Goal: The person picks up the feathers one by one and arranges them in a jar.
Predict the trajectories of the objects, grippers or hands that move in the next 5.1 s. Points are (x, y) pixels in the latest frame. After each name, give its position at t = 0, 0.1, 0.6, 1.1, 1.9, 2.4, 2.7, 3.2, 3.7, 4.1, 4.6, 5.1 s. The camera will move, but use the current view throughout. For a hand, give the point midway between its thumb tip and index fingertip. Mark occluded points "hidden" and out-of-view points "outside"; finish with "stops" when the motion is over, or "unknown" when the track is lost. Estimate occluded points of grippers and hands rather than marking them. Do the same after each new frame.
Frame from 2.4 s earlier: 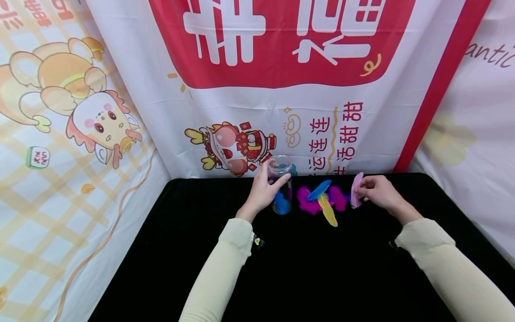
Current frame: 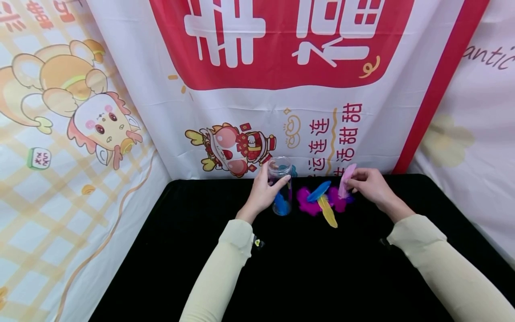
light pink feather: (345, 181) (345, 180) (343, 179) (341, 178) (338, 177) (337, 176) (336, 174) (335, 171) (334, 168) stops
right hand: (341, 180) (340, 180) (337, 179) (336, 178) (333, 177) (332, 175) (330, 174) (329, 170) (329, 168) (328, 168) stops

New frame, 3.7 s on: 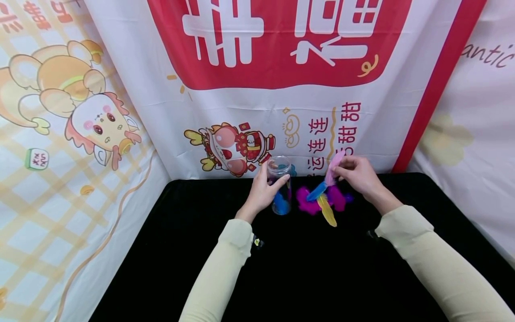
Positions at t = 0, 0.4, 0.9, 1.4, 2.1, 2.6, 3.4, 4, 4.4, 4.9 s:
light pink feather: (333, 167) (332, 167) (332, 166) (330, 165) (328, 164) (326, 162) (326, 160) stops
right hand: (328, 168) (327, 167) (327, 166) (325, 165) (322, 164) (321, 162) (320, 161) stops

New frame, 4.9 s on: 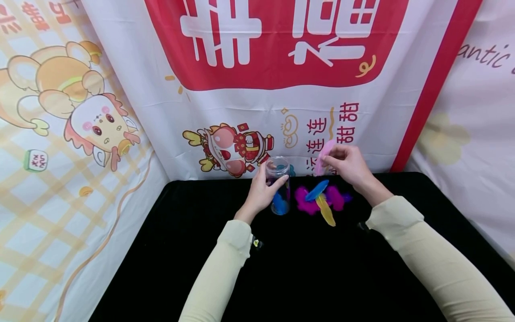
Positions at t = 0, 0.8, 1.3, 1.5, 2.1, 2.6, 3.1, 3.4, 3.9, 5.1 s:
light pink feather: (323, 157) (322, 156) (320, 154) (319, 154) (319, 154) (318, 154) (316, 152) (314, 153) (311, 152) (305, 150)
right hand: (318, 158) (318, 157) (315, 156) (314, 155) (313, 155) (312, 155) (310, 154) (308, 154) (305, 153) (298, 151)

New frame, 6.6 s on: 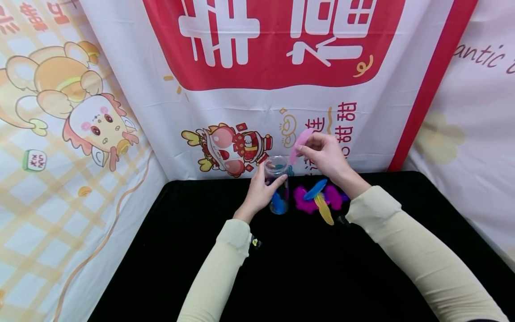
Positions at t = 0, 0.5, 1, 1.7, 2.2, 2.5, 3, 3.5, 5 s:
light pink feather: (299, 145) (297, 144) (296, 143) (293, 144) (292, 147) (291, 148) (289, 152) (286, 154) (280, 200)
right hand: (293, 146) (291, 145) (290, 144) (287, 147) (286, 149) (285, 150) (284, 155) (280, 158) (276, 160)

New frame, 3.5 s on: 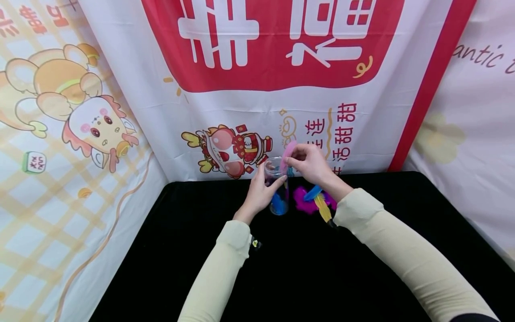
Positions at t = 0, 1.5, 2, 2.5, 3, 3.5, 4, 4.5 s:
light pink feather: (286, 156) (281, 200) stops
right hand: (281, 159) (276, 161) (285, 162) (293, 165) (300, 169) (308, 171) (315, 173) (318, 176)

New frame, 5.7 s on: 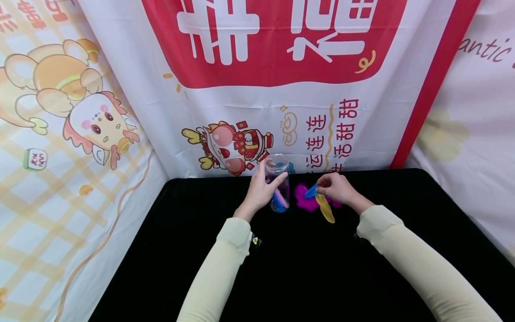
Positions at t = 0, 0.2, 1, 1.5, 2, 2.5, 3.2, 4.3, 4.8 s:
right hand: (312, 188) (311, 191) (305, 199) (301, 201) (297, 206) (299, 207) (297, 204) (298, 202) (301, 199)

